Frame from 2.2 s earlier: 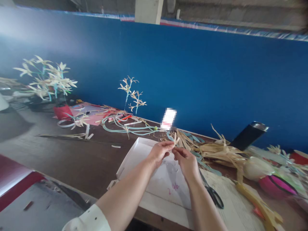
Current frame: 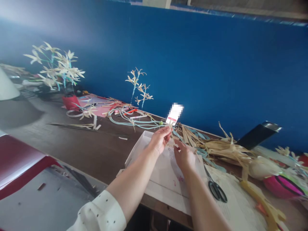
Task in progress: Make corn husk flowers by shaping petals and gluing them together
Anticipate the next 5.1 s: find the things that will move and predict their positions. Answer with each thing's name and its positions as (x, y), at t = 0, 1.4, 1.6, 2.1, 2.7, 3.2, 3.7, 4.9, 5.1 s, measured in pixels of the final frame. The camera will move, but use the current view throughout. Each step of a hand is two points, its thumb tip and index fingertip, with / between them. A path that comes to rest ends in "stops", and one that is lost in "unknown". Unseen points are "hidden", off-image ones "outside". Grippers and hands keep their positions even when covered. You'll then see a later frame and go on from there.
small corn husk flower on a stem: (171, 127) (176, 131) (177, 132) (177, 132) (181, 136) (187, 141) (185, 142) stops
left hand: (172, 128)/(171, 128) (177, 134)/(176, 133) (178, 134)/(177, 133) (178, 134)/(176, 133) (182, 139)/(180, 138) (187, 146)/(184, 143) stops
right hand: (176, 147)/(174, 140) (185, 143)/(184, 142) (185, 143)/(183, 143) (186, 143)/(186, 144) (190, 144)/(188, 142) (191, 144)/(191, 143) (190, 144)/(189, 142) stops

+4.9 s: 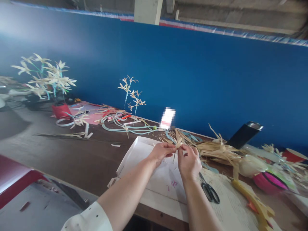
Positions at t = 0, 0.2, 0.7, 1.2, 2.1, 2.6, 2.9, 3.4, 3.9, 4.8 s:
left hand: (178, 149)/(176, 148) (177, 148)/(174, 147) (178, 150)/(175, 149) (176, 148)/(174, 147) (177, 150)/(175, 149) (176, 148)/(174, 147) (175, 146)/(173, 145) (175, 146)/(174, 146) (173, 146)/(174, 146) (172, 147)/(175, 147)
right hand: (182, 148)/(181, 147) (181, 148)/(180, 145) (180, 149)/(180, 150) (181, 148)/(183, 143) (180, 145)/(180, 149) (180, 147)/(181, 148) (178, 146)/(180, 147) (177, 146)/(176, 145) (176, 147)/(176, 147) (176, 147)/(175, 147)

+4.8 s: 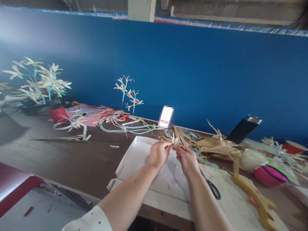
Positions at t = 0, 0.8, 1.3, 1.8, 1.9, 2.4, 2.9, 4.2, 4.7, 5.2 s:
small corn husk flower on a stem: (174, 141) (170, 137) (169, 136) (169, 136) (168, 135) (167, 135) (168, 135) (175, 141) stops
left hand: (171, 145)/(174, 145) (171, 140)/(170, 140) (171, 140)/(169, 139) (171, 139)/(169, 136) (170, 138)/(169, 136) (169, 137)/(169, 137) (170, 138)/(169, 138) (175, 145)/(176, 145) stops
right hand: (175, 145)/(174, 145) (175, 144)/(175, 145) (174, 145)/(173, 147) (176, 144)/(175, 146) (176, 144)/(175, 146) (175, 145)/(174, 146) (178, 143)/(178, 142) stops

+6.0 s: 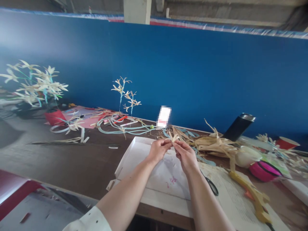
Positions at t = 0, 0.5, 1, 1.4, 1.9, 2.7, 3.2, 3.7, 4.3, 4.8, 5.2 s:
yellow hot glue gun: (250, 189) (250, 189) (250, 189) (250, 189) (250, 189) (250, 189) (250, 189) (247, 175) (243, 159) (191, 153) (191, 154)
right hand: (175, 143)/(174, 142) (176, 143)/(176, 142) (176, 143)/(175, 142) (177, 142)/(177, 144) (177, 142)/(177, 143) (190, 139)/(193, 138) (251, 187)/(252, 189) unknown

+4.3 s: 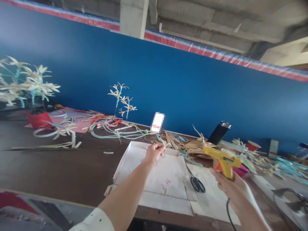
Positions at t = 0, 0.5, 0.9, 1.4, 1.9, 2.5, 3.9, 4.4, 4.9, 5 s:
yellow hot glue gun: (223, 159) (183, 155) (182, 156) (181, 156) (181, 156) (182, 156) hidden (225, 182) stops
right hand: (212, 170)/(216, 167) (176, 162)/(177, 162) (175, 163)/(176, 166) (174, 163)/(177, 166) (174, 163)/(177, 167) (175, 163)/(178, 168) unknown

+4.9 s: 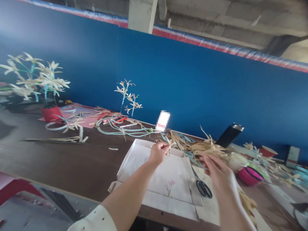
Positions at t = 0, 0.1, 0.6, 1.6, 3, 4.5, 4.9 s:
right hand: (196, 152)/(196, 150) (186, 146)/(185, 146) (174, 145)/(172, 146) (174, 145)/(173, 147) (173, 146)/(172, 148) stops

